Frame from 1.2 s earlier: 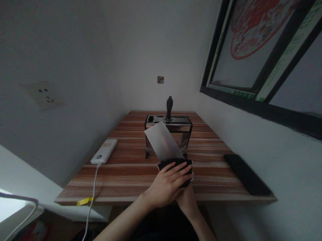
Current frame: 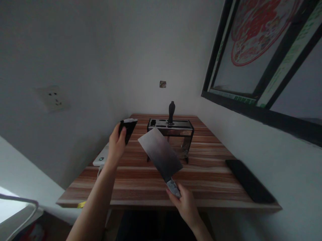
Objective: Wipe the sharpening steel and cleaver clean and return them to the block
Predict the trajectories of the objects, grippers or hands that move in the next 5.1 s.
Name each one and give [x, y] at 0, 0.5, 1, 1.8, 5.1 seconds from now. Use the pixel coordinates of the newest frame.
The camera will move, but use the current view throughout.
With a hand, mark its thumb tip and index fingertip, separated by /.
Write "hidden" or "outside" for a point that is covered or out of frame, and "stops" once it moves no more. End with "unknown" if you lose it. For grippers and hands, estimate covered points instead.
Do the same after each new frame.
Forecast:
steel cleaver with grey handle: [163, 158] [177, 153] [244, 82] [202, 86] [178, 135]
black and white cloth: [127, 129] [151, 150] [174, 178] stops
left hand: [126, 128]/[128, 122] [148, 154]/[152, 148] [176, 191]/[183, 187] stops
right hand: [168, 190]/[170, 193] [175, 185]/[177, 187] [247, 129]/[255, 127] [234, 43]/[250, 55] [176, 115]/[179, 117]

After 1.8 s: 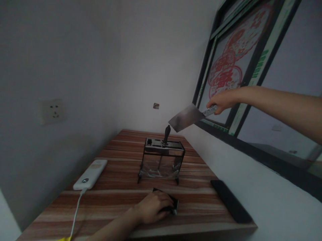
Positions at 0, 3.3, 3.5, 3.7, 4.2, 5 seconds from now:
steel cleaver with grey handle: [191, 116] [169, 154] [170, 155] [169, 154] [169, 155] [173, 154]
right hand: [211, 93]/[220, 102] [169, 135]/[171, 138] [174, 134]/[175, 138] [175, 134]/[175, 137] [175, 133]/[173, 133] [199, 178]/[194, 173]

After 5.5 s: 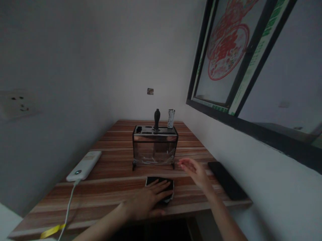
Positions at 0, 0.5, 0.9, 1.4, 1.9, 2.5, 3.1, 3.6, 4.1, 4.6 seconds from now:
steel cleaver with grey handle: [166, 139] [166, 139] [166, 139] [169, 139] [188, 137] [196, 141] stops
clear knife block with black frame: [154, 147] [154, 147] [155, 147] [158, 143] [179, 141] [187, 145] stops
left hand: [165, 215]/[175, 191] [136, 149]/[132, 135] [138, 150]/[139, 138] [141, 146]/[141, 134] [163, 144]/[161, 131] [173, 148]/[170, 134] [173, 148]/[170, 134] [162, 149]/[161, 140] [151, 175]/[153, 173] [152, 183]/[153, 180]
right hand: [182, 166]/[181, 162] [174, 150]/[176, 136] [172, 148]/[171, 137] [176, 144]/[175, 134] [197, 142]/[194, 134] [206, 147]/[202, 139] [205, 147]/[202, 139] [206, 148]/[209, 137] [173, 180]/[173, 178] [169, 187]/[171, 183]

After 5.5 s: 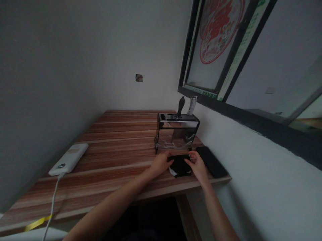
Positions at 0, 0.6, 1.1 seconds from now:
left hand: [173, 160]/[173, 156] [171, 162]/[172, 158] [162, 152]/[163, 154]

